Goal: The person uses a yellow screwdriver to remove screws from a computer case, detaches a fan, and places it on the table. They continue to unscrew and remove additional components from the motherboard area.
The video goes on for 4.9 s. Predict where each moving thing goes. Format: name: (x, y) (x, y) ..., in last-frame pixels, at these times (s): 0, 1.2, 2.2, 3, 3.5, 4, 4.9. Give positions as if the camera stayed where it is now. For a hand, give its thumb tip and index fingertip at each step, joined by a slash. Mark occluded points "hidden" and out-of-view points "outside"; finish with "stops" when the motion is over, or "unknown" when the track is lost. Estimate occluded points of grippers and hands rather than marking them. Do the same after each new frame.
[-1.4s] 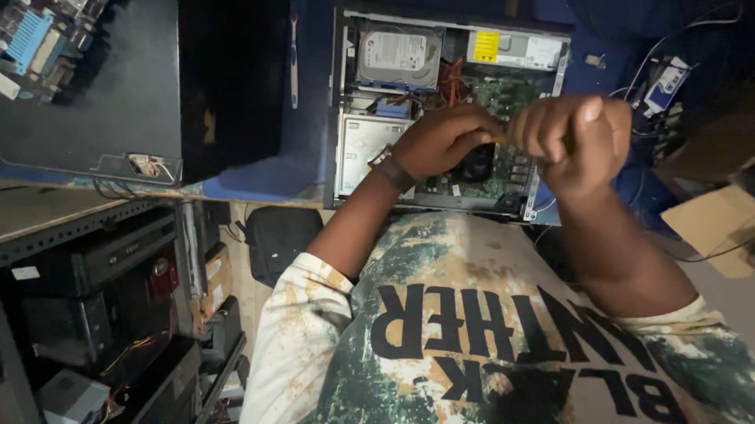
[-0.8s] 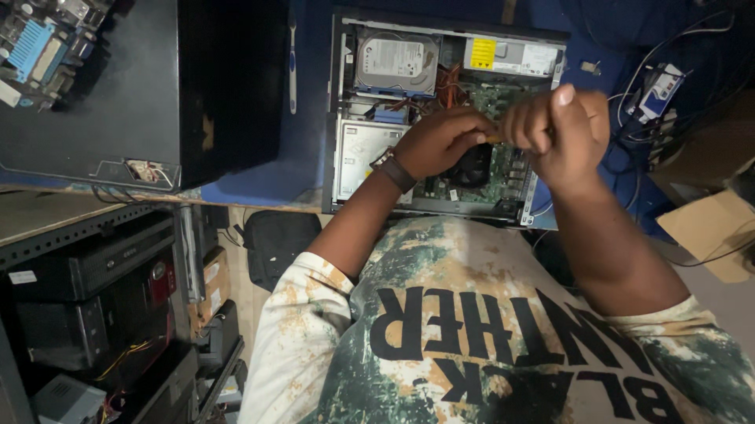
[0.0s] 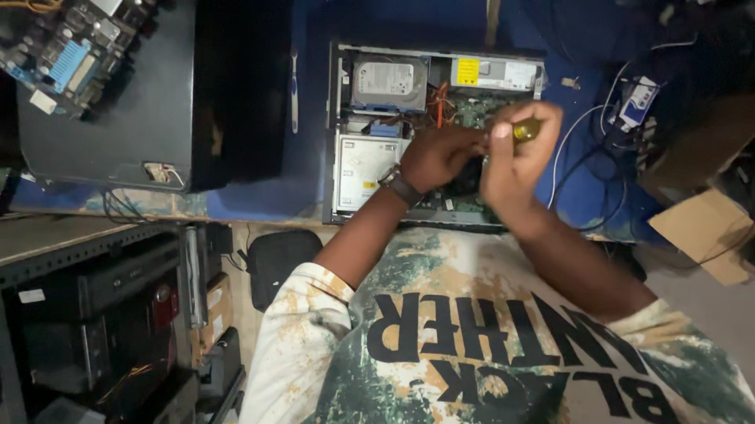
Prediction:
yellow screwdriver: (519, 132) (502, 109) (476, 111) (468, 118) (446, 128) (458, 120) (434, 124)
left hand: (480, 150)/(487, 137) (485, 133)/(483, 120) (459, 137)/(457, 119) (459, 141)/(453, 128) (443, 145)/(441, 136) (438, 145)/(436, 131) (429, 146)/(428, 136)
right hand: (503, 129)/(513, 125) (514, 64)/(524, 122) (457, 120)/(472, 113) (485, 82)/(494, 126) (445, 99)/(450, 127) (470, 142)/(463, 118) (425, 99)/(433, 134)

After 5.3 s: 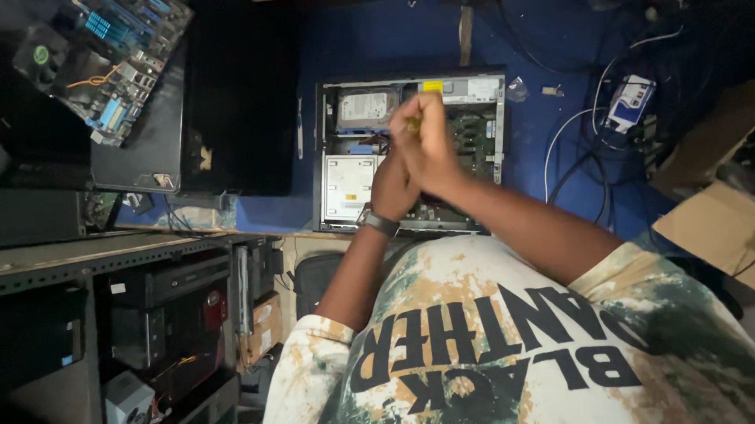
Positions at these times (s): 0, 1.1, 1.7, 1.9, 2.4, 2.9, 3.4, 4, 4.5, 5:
yellow screwdriver: (413, 126) (409, 132) (398, 131) (401, 148) (400, 151) (393, 145) (393, 132) (388, 134) (393, 132) (400, 127)
left hand: (419, 159)/(417, 145) (418, 156)/(417, 138) (405, 158)/(403, 142) (414, 165)/(412, 163) (413, 167)/(410, 165) (409, 167)/(402, 145) (407, 161)/(403, 142) (407, 160)/(405, 145) (403, 160)/(400, 147) (412, 156)/(411, 154)
right hand: (388, 122)/(403, 106) (381, 156)/(406, 126) (371, 153)/(396, 128) (381, 157)/(399, 158) (390, 132)/(395, 160) (376, 164)/(393, 138) (377, 162)/(395, 129) (365, 165)/(388, 125) (368, 134)/(382, 130) (377, 149)/(409, 145)

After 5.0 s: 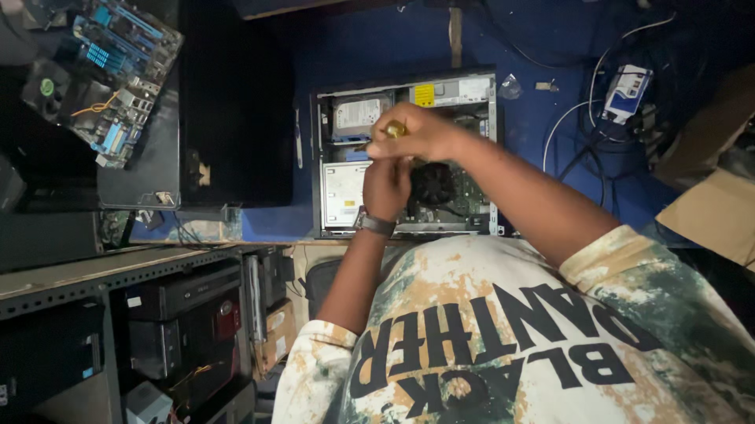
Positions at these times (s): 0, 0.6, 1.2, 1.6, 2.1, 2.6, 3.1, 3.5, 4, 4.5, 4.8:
yellow screwdriver: (394, 132) (394, 145) (452, 138) (453, 144) (451, 144) (451, 148) (463, 146) (477, 143) (459, 148) (440, 136) (437, 138)
left hand: (409, 160)/(408, 158) (410, 173)/(406, 175) (447, 167)/(445, 158) (449, 171)/(446, 163) (446, 168)/(445, 158) (454, 165)/(449, 158) (462, 162)/(459, 151) (470, 162)/(465, 145) (461, 164)/(456, 153) (445, 157)/(438, 148) (452, 161)/(442, 151)
right hand: (371, 155)/(403, 150) (368, 170)/(397, 167) (414, 142)/(443, 155) (418, 146)/(449, 159) (416, 146)/(442, 158) (423, 142)/(439, 146) (457, 111)/(453, 140) (461, 135)/(459, 140) (461, 120)/(451, 143) (434, 151)/(458, 125) (427, 146)/(443, 117)

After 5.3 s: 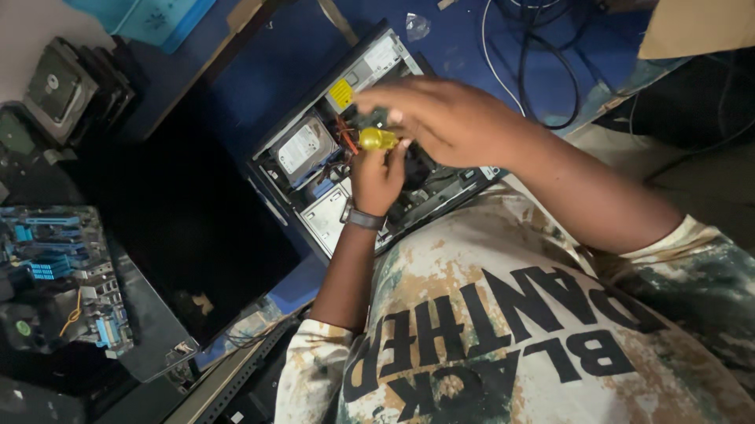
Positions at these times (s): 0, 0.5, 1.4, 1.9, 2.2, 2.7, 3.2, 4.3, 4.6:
yellow screwdriver: (380, 140) (302, 223) (349, 224) (369, 201) (403, 177) (444, 172) (466, 164) (450, 163) (445, 172)
left hand: (406, 142)/(404, 139) (343, 198)/(335, 193) (374, 208)/(369, 203) (404, 188)/(399, 183) (428, 175)/(423, 167) (440, 178)/(442, 166) (457, 171)/(449, 164) (449, 174)/(449, 152) (452, 170)/(449, 161)
right hand: (402, 120)/(362, 97) (439, 188)/(401, 141) (441, 176)/(409, 127) (470, 148)/(446, 120) (469, 150)/(447, 125) (466, 149)/(448, 124) (475, 119)/(453, 121) (426, 184)/(432, 167) (457, 195)/(435, 165)

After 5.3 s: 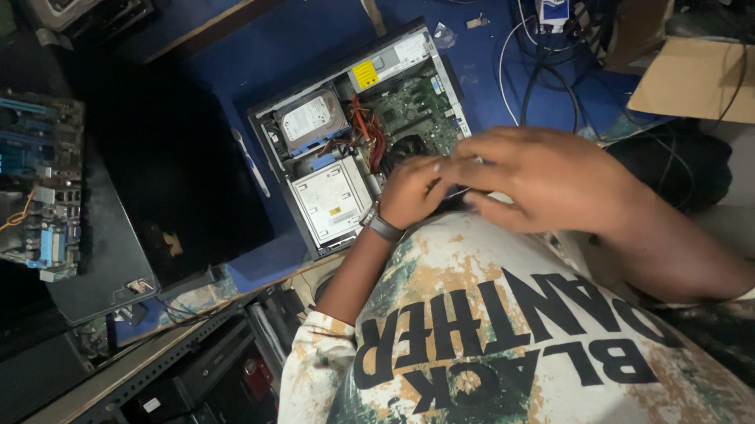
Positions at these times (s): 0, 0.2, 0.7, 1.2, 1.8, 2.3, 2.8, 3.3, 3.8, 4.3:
yellow screwdriver: (454, 172) (450, 168) (458, 154) (462, 132) (435, 119) (436, 117) (439, 121) (435, 127) (418, 128) (414, 127)
left hand: (452, 179)/(458, 167) (453, 171)/(456, 158) (448, 171)/(445, 160) (444, 150)/(444, 130) (423, 137)/(423, 123) (427, 136)/(428, 117) (429, 138)/(429, 123) (425, 140)/(424, 126) (425, 132)/(412, 123) (420, 137)/(417, 126)
right hand: (475, 201)/(449, 170) (467, 190)/(452, 159) (472, 184)/(446, 157) (465, 157)/(450, 110) (440, 133)/(424, 91) (440, 133)/(423, 90) (444, 137)/(427, 95) (440, 137)/(421, 104) (428, 106)/(424, 109) (403, 113)/(433, 125)

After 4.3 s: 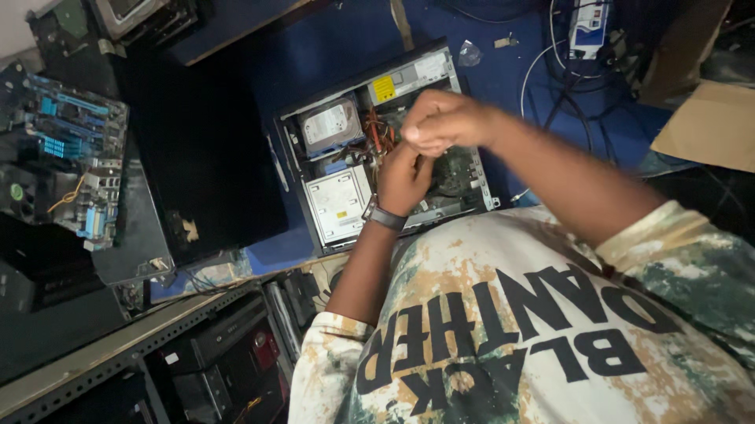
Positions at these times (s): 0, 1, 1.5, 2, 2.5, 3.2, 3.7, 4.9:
yellow screwdriver: (425, 144) (425, 145) (428, 130) (423, 141) (428, 153) (423, 152) (424, 159) (424, 158)
left hand: (433, 152)/(431, 141) (435, 152)/(430, 144) (432, 149)/(422, 148) (428, 148)/(429, 144) (441, 163)/(436, 155) (430, 158)/(427, 154) (431, 171)/(430, 161) (428, 169)/(423, 141)
right hand: (411, 132)/(440, 145) (412, 123)/(440, 146) (413, 142)/(419, 134) (407, 113)/(431, 144) (414, 134)/(454, 150) (406, 127)/(419, 152) (402, 150)/(427, 168) (413, 122)/(415, 162)

